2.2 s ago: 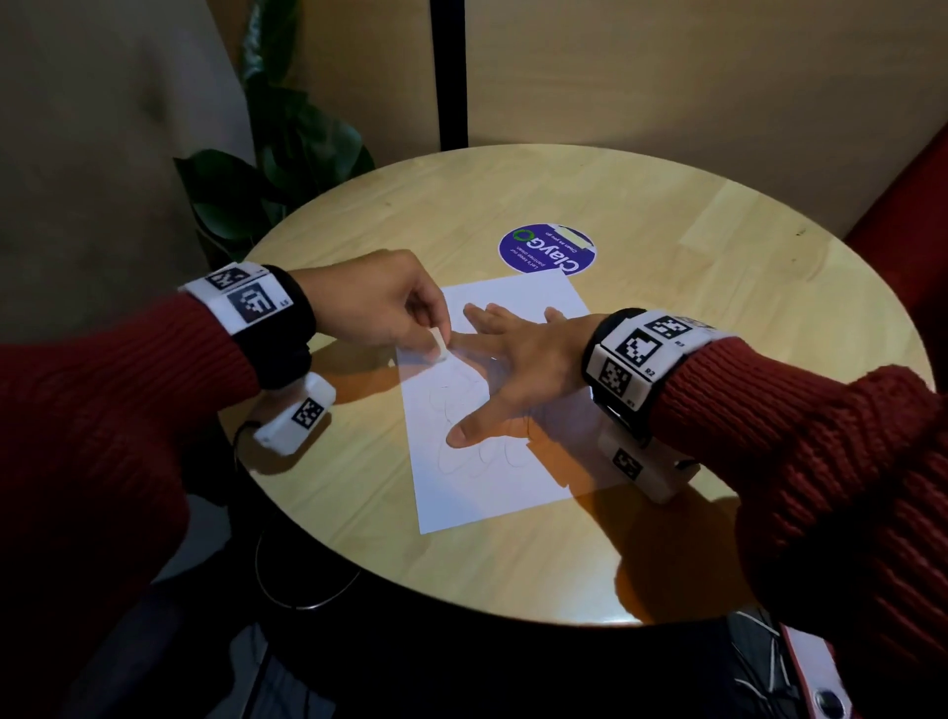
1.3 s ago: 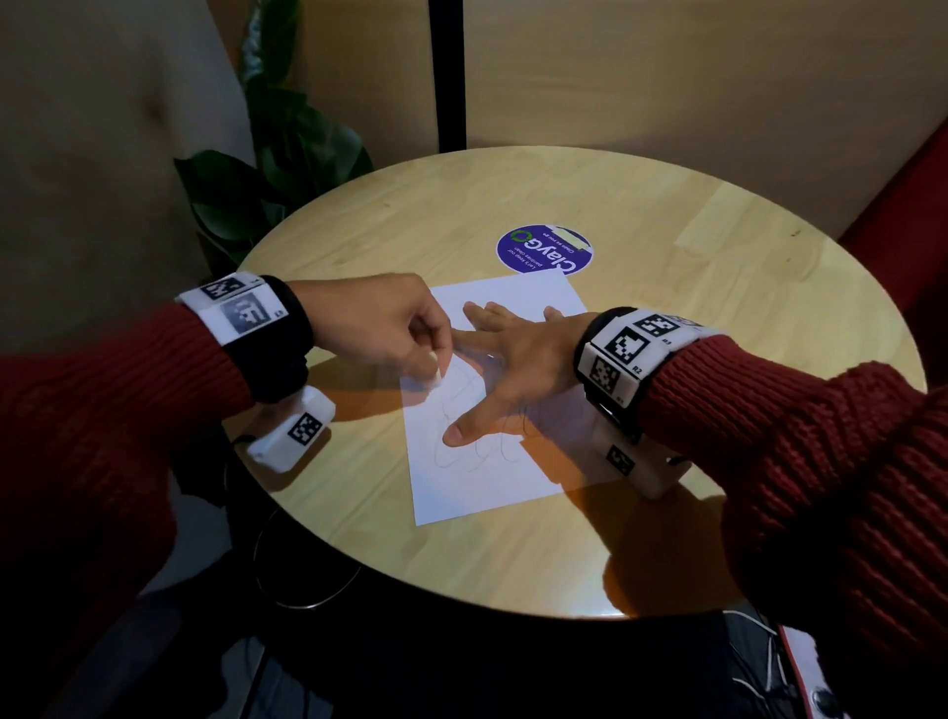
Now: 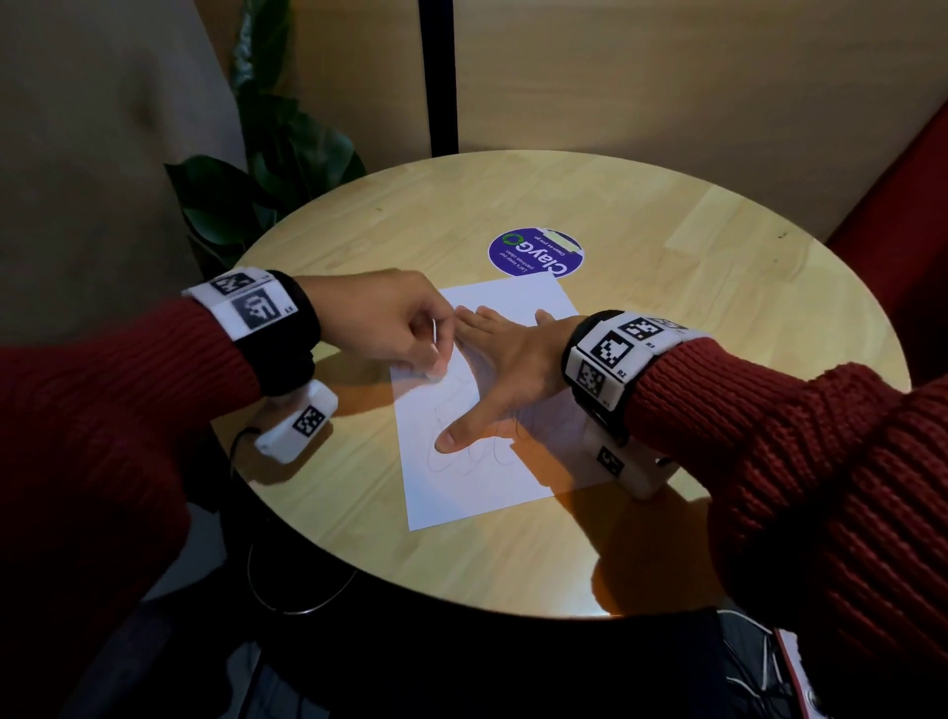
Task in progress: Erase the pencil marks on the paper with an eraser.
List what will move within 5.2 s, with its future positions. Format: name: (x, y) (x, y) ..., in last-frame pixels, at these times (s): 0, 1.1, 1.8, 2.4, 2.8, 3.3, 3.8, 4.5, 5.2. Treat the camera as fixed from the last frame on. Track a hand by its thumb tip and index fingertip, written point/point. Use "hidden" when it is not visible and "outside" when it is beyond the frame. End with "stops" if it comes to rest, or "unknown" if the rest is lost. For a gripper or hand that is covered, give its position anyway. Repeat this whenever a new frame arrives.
small white eraser: (436, 366) (429, 390) (452, 396) (453, 396) (455, 371) (454, 375) (457, 361) (467, 364) (468, 361)
left hand: (442, 376)/(440, 373) (439, 389)/(437, 384) (449, 393)/(451, 387) (455, 393)/(457, 392) (457, 374)/(460, 379) (456, 379)/(460, 382) (460, 367)/(462, 368) (469, 372)/(469, 372) (472, 372)/(472, 372)
right hand: (444, 442)/(451, 316) (443, 445)/(451, 320) (455, 426)/(449, 321) (451, 438)/(455, 318) (451, 437)/(452, 316) (452, 437)/(455, 317) (475, 426)/(466, 314) (472, 426)/(467, 316) (469, 427)/(471, 336)

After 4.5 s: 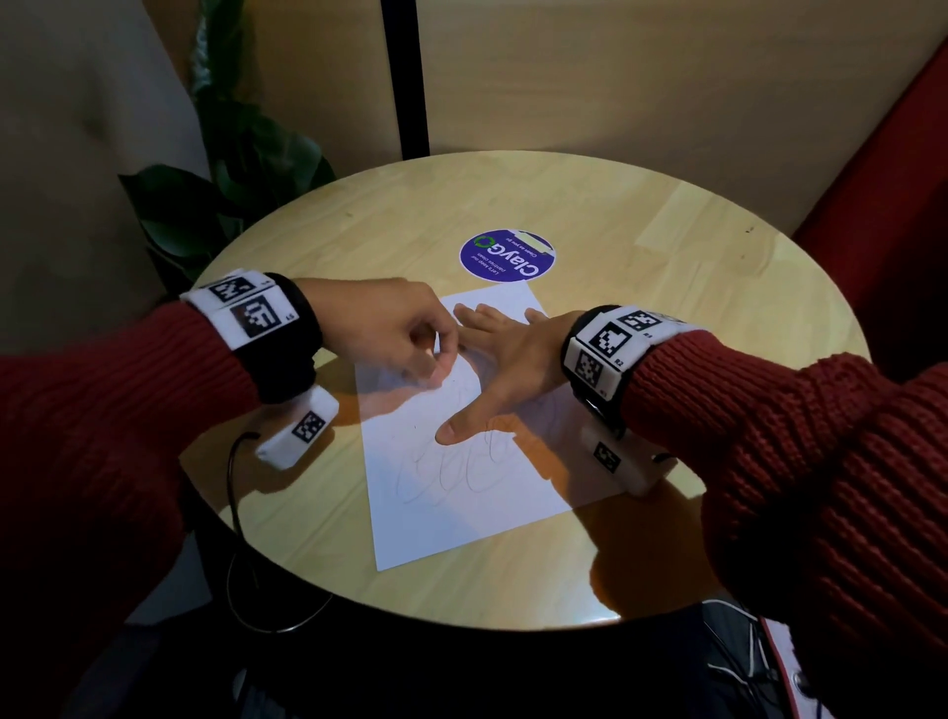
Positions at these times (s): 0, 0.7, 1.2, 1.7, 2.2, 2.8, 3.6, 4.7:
small white eraser: (437, 372) (438, 369) (458, 394) (459, 366) (447, 364) (438, 376) (452, 356) (421, 392)
white paper sheet with pencil marks: (470, 414) (471, 413) (475, 412) (475, 412) (475, 412) (475, 412) (473, 397) (473, 359)
left hand: (439, 379)/(439, 380) (443, 380)/(442, 380) (458, 391)/(457, 381) (467, 371)/(465, 366) (459, 371)/(459, 368) (444, 381)/(448, 381) (415, 427)/(422, 365) (415, 440)/(438, 369)
right hand: (443, 435)/(437, 322) (439, 436)/(442, 343) (446, 443)/(448, 326) (443, 442)/(447, 330) (443, 440)/(456, 313) (442, 440)/(465, 311) (446, 379)/(437, 352) (435, 392)/(432, 388)

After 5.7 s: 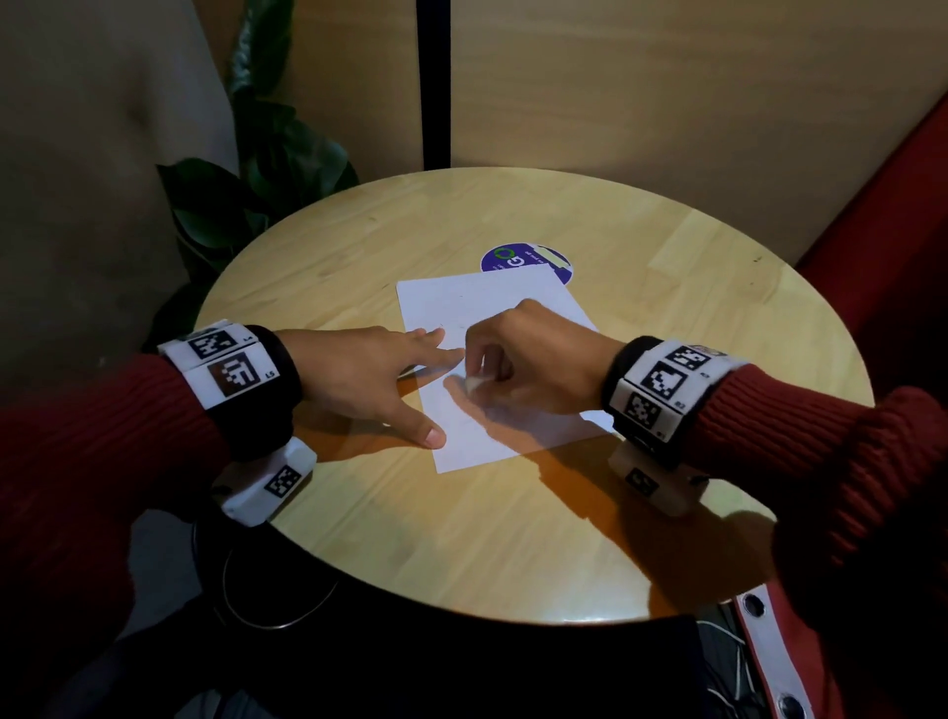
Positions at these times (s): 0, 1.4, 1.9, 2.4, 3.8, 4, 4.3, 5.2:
small white eraser: (477, 383) (475, 358) (463, 375) (462, 428) (480, 428) (477, 407) (469, 422) (499, 416)
left hand: (442, 440)/(465, 353) (445, 447)/(463, 348) (444, 450)/(467, 367) (448, 460)/(474, 359) stops
right hand: (470, 384)/(483, 385) (477, 359)/(475, 361) (466, 377)/(462, 377) (455, 425)/(472, 429) (481, 430)/(487, 442) (480, 411)/(474, 423) (479, 419)/(478, 432) (492, 408)/(506, 409)

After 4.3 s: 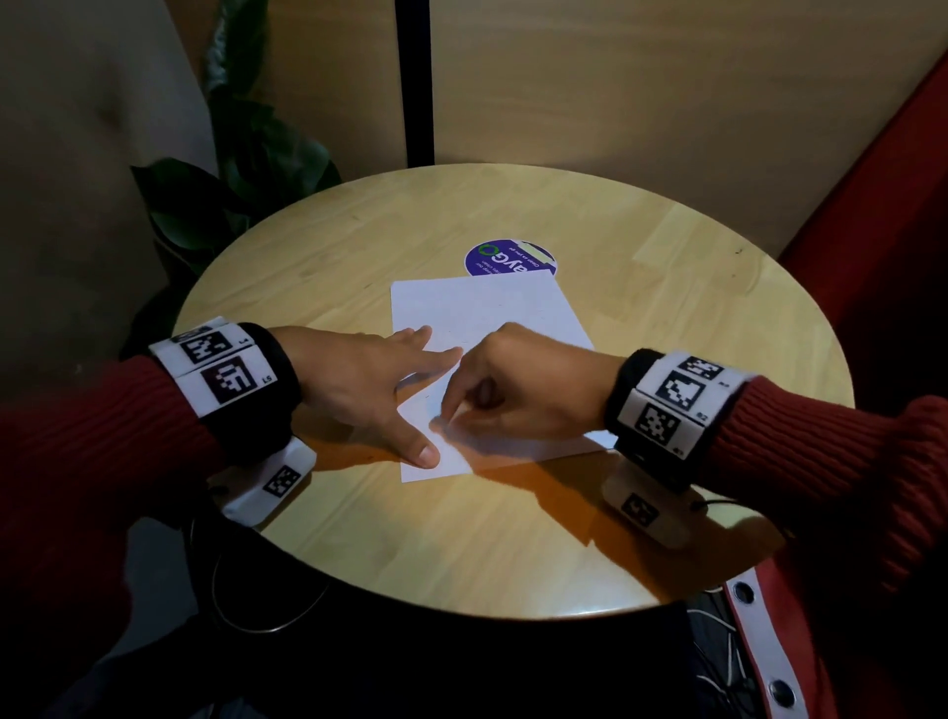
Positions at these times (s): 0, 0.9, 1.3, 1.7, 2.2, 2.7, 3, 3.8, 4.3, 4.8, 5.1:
small white eraser: (452, 420) (482, 413) (490, 387) (469, 420) (467, 387) (483, 372) (485, 362) (477, 392) (489, 368) stops
left hand: (435, 462)/(464, 352) (433, 460)/(458, 342) (432, 457)/(459, 341) (432, 459)/(464, 348) (433, 463)/(472, 363) (428, 469)/(462, 351) (425, 472)/(460, 350) (461, 452)/(485, 361) (458, 458)/(479, 349) stops
right hand: (462, 416)/(461, 429) (475, 405)/(489, 405) (486, 391)/(491, 392) (461, 413)/(478, 417) (461, 388)/(470, 388) (478, 378)/(481, 376) (484, 367)/(486, 367) (475, 399)/(480, 394) (488, 380)/(491, 374) (488, 373)/(486, 369) (493, 371)/(488, 369)

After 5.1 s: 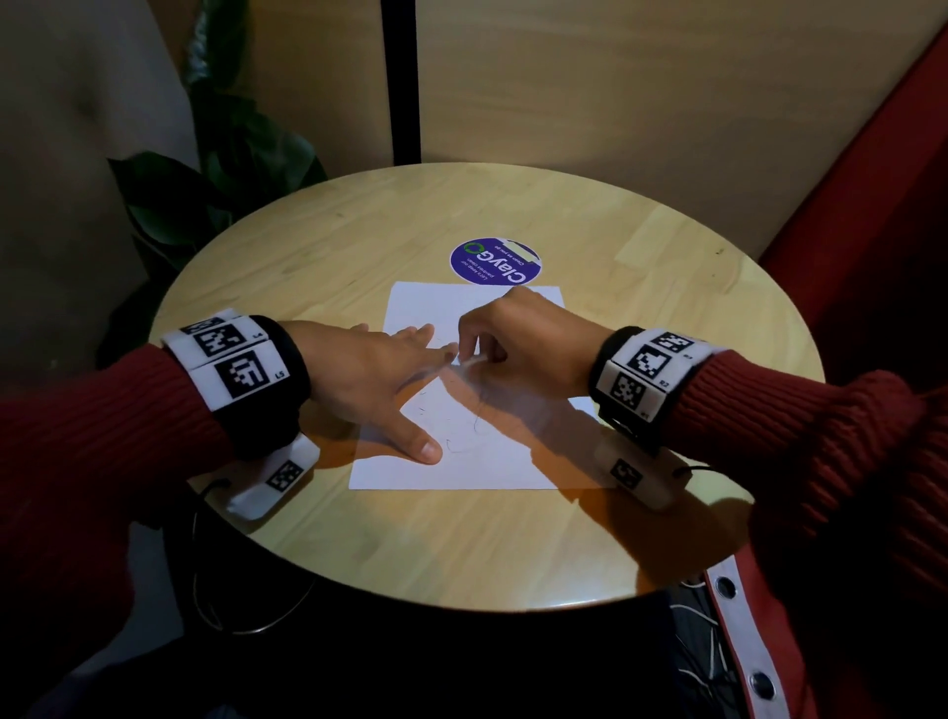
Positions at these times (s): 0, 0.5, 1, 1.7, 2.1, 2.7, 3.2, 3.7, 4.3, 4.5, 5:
small white eraser: (470, 362) (487, 374) (468, 395) (463, 402) (473, 353) (457, 359) (452, 379) (444, 386) (443, 387) (452, 386) (465, 414)
white paper sheet with pencil marks: (477, 379) (477, 379) (477, 379) (477, 379) (474, 375) (475, 370) (474, 358) stops
left hand: (441, 454)/(464, 347) (438, 454)/(456, 341) (437, 449)/(462, 349) (441, 451)/(465, 354) (453, 428)/(465, 342) (458, 360)/(453, 368) (451, 384)/(455, 387) (450, 387)/(454, 391) (447, 388)/(450, 391) (454, 389)/(456, 392) (468, 412)/(472, 414)
right hand: (477, 367)/(473, 365) (481, 380)/(489, 378) (467, 399)/(471, 396) (465, 412)/(463, 408) (477, 356)/(474, 354) (481, 443)/(457, 354) (460, 438)/(443, 354) (457, 443)/(442, 351) (455, 444)/(441, 349) (455, 444)/(441, 353) (455, 446)/(460, 336)

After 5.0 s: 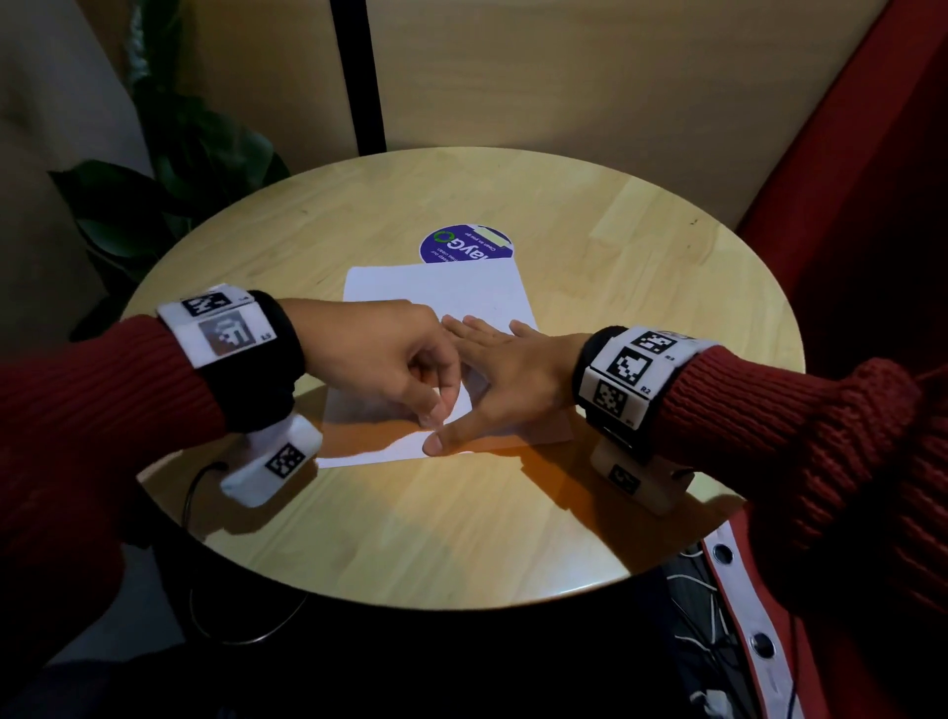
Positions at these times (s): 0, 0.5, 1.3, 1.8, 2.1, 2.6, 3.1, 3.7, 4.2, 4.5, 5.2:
small white eraser: (438, 411) (440, 381) (426, 384) (420, 352) (433, 362) (445, 416) (450, 383) (455, 401) (440, 371) (432, 370) (432, 412)
white paper sheet with pencil marks: (437, 356) (437, 356) (430, 369) (426, 389) (425, 390) (429, 392) (428, 391) stops
left hand: (441, 407)/(446, 410) (443, 382)/(445, 384) (428, 390)/(432, 394) (424, 362)/(428, 361) (436, 373)/(442, 372) (446, 419)/(446, 412) (453, 384)/(450, 382) (455, 404)/(457, 401) (443, 378)/(443, 375) (432, 377)/(433, 373) (431, 409)/(429, 406)
right hand: (430, 444)/(431, 330) (428, 445)/(426, 333) (430, 458)/(420, 336) (444, 448)/(452, 354) (448, 451)/(430, 322) (449, 453)/(433, 328) (448, 450)/(428, 336) (448, 454)/(430, 343) (446, 456)/(429, 334) (445, 456)/(432, 329) (439, 451)/(443, 323)

